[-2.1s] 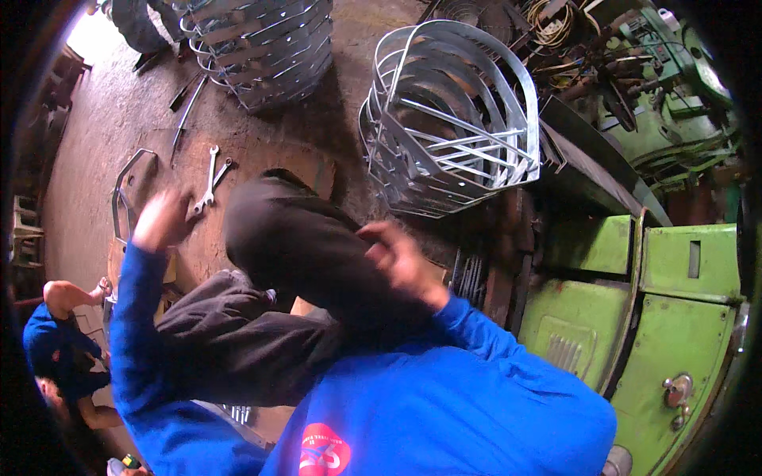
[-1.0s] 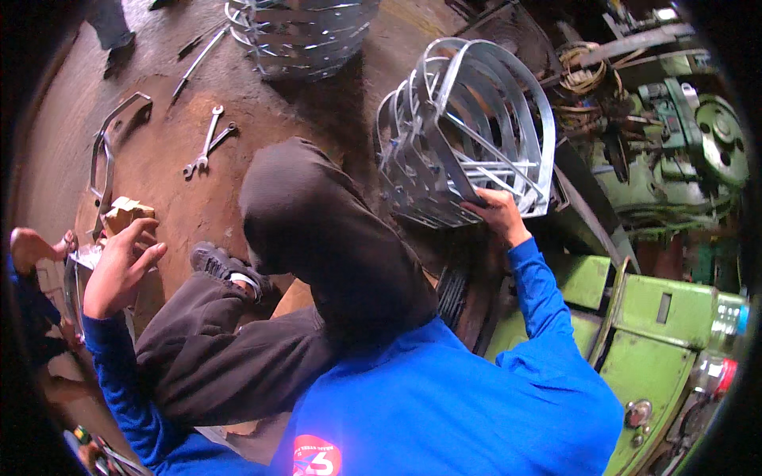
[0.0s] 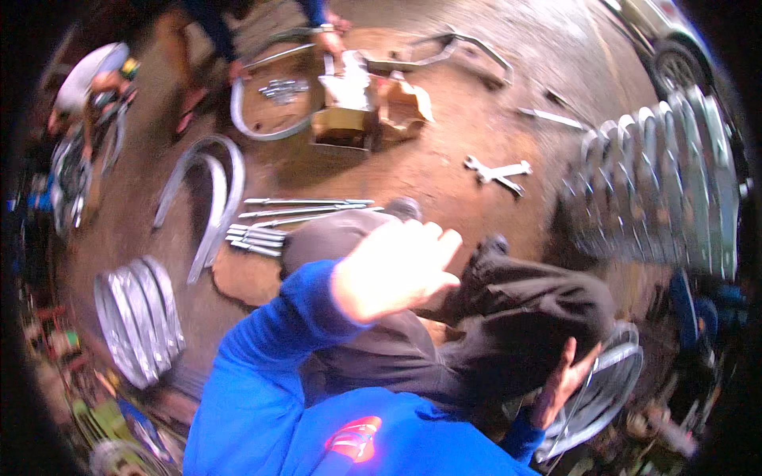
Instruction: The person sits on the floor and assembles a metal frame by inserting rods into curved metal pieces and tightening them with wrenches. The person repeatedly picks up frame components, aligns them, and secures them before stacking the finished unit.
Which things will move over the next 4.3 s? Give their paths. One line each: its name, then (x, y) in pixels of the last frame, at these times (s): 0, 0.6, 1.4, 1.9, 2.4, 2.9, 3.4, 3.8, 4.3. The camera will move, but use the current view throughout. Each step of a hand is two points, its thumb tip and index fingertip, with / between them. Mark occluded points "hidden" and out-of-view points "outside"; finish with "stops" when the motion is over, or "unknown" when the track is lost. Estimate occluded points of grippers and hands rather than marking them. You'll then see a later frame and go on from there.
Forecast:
D-shaped metal frame with cross rod: (281, 90) (281, 90) (244, 228) (239, 221) (315, 152) (552, 236) (492, 183) (488, 187) (483, 179)
left hand: (444, 282)/(446, 242) (488, 219)/(475, 193) (289, 265)/(271, 260) (268, 286)/(251, 281) (266, 72)/(238, 52) (540, 168)/(537, 151) (513, 114)/(514, 112) (545, 120)/(546, 114) (388, 183)/(377, 183)

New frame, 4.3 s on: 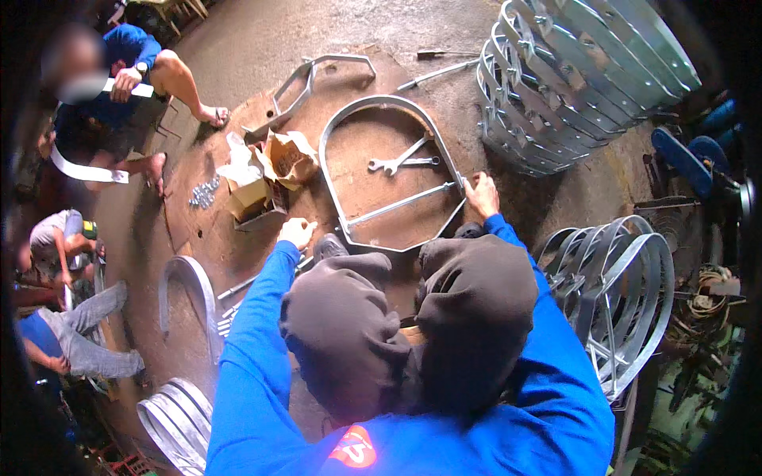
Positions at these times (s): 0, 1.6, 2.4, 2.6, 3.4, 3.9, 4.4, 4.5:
left hand: (314, 224)/(307, 229) (349, 223)/(344, 199) (343, 223)/(341, 213) (349, 223)/(342, 216) (355, 225)/(351, 218) stops
right hand: (463, 181)/(474, 177) (452, 216)/(455, 197) (451, 219)/(458, 202) (452, 214)/(459, 201) (469, 209)/(467, 194) stops

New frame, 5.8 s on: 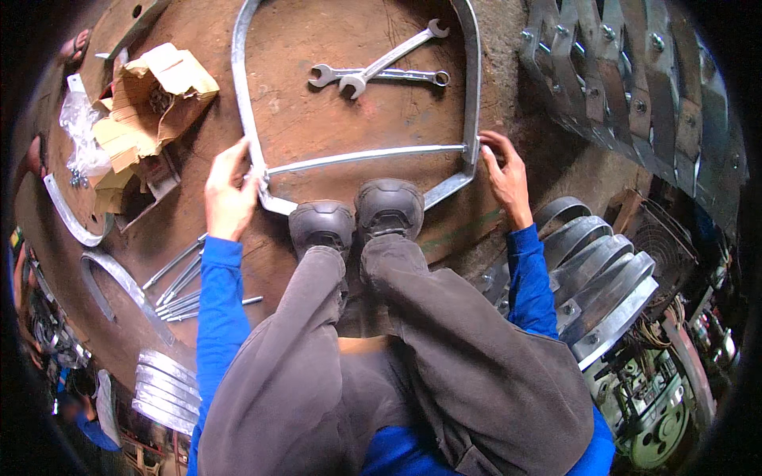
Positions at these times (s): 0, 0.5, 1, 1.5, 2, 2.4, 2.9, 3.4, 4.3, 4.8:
D-shaped metal frame with cross rod: (360, 98) (355, 102) (358, 90) (366, 81) (373, 77) (372, 81) (394, 56) (353, 77) (349, 79) (348, 91)
left hand: (257, 171)/(249, 149) (246, 178)/(249, 172) (257, 171)/(259, 176) (267, 165)/(270, 169) (268, 150)/(280, 170) (274, 148)/(282, 167) (279, 133)/(285, 147) (262, 133)/(267, 147) (231, 153)/(247, 167) (225, 166)/(229, 167)
right hand: (479, 149)/(482, 135) (477, 142)/(473, 146) (487, 138)/(480, 137) (488, 136)/(483, 134) (492, 127)/(489, 122) (492, 128)/(487, 120) (495, 121)/(490, 115) (475, 126)/(467, 131) (474, 133)/(468, 142) (460, 142)/(456, 151)

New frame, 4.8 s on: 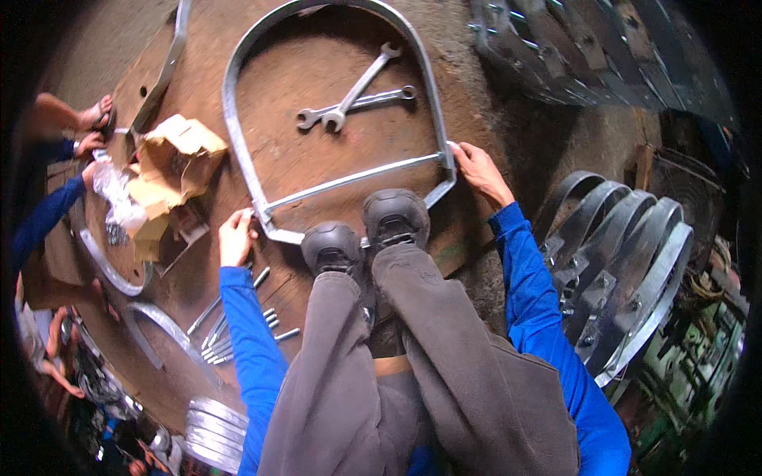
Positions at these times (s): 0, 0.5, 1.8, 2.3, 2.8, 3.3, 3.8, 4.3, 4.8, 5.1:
D-shaped metal frame with cross rod: (339, 125) (339, 119) (334, 118) (344, 117) (351, 130) (352, 133) stops
left hand: (248, 211)/(253, 212) (255, 210)/(258, 210) (268, 195)/(272, 193) (280, 203)/(287, 206) (278, 210)/(288, 220) (272, 214)/(280, 227) (265, 215)/(272, 223) stops
right hand: (453, 146)/(454, 157) (456, 153)/(453, 146) (459, 140)/(465, 131) (473, 148)/(478, 129) (471, 159)/(477, 137) (467, 160)/(474, 136) (460, 161)/(477, 125) (461, 165)/(455, 142) (459, 160)/(453, 137) (454, 156)/(459, 127)

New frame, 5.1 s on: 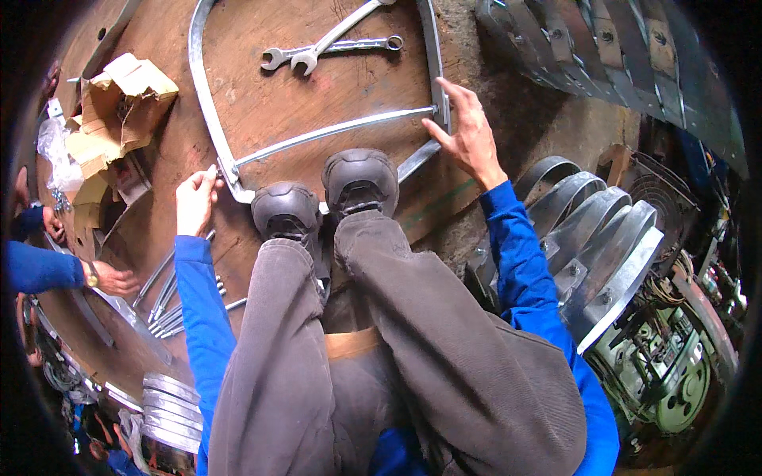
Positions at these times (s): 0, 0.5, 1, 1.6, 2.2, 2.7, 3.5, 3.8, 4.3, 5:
left hand: (214, 169)/(220, 179) (215, 170)/(220, 178) (206, 170)/(209, 162) (219, 168)/(225, 171) (215, 167)/(224, 171) (214, 166)/(223, 172) (211, 165)/(220, 179) (213, 165)/(219, 180) (213, 174)/(217, 170) (218, 163)/(225, 167)
right hand: (435, 117)/(445, 87) (451, 97)/(446, 109) (459, 105)/(451, 103) (462, 102)/(456, 109) (439, 124)/(439, 104) (442, 120)/(439, 102) (455, 106)/(465, 86) (453, 101)/(449, 114) (453, 108)/(447, 106) (458, 97)/(451, 106)

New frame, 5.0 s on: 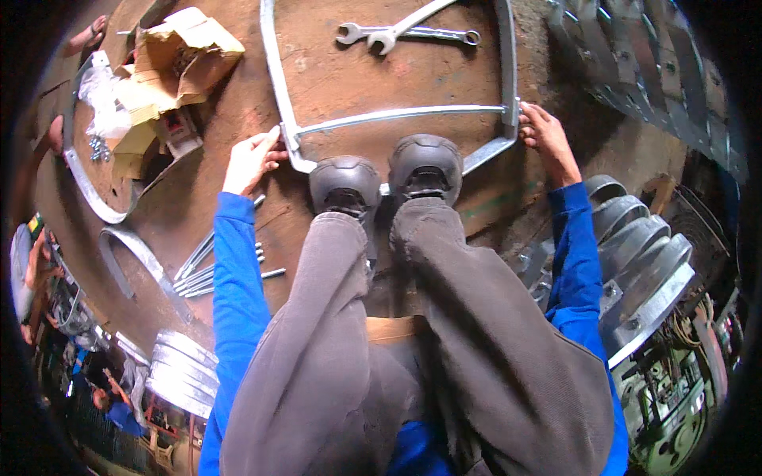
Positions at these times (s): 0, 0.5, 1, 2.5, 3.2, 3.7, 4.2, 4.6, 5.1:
D-shaped metal frame with cross rod: (393, 67) (420, 64) (416, 63) (404, 67) (387, 57) (313, 60) stops
open-end wrench: (412, 20) (412, 20) (412, 20) (412, 20) (412, 20) (422, 10) (463, 7) (236, 55) (242, 95)
combination wrench: (408, 33) (408, 33) (408, 33) (408, 33) (408, 33) (427, 33) (472, 59) (423, 48) (386, 68)
left hand: (278, 130)/(283, 135) (272, 134)/(278, 137) (273, 140)/(272, 133) (304, 138)/(295, 121) (303, 144)/(299, 128) (421, 33)/(414, 24) (447, 26)/(443, 25) (255, 66)/(259, 49) (246, 90)/(264, 91)
right hand: (526, 102)/(517, 110) (519, 105)/(510, 111) (513, 100)/(510, 106) (499, 128)/(508, 100) (507, 120)/(507, 105) (474, 41)/(472, 25) (489, 70)/(490, 58) (483, 61)/(475, 52) (344, 80)/(350, 69)

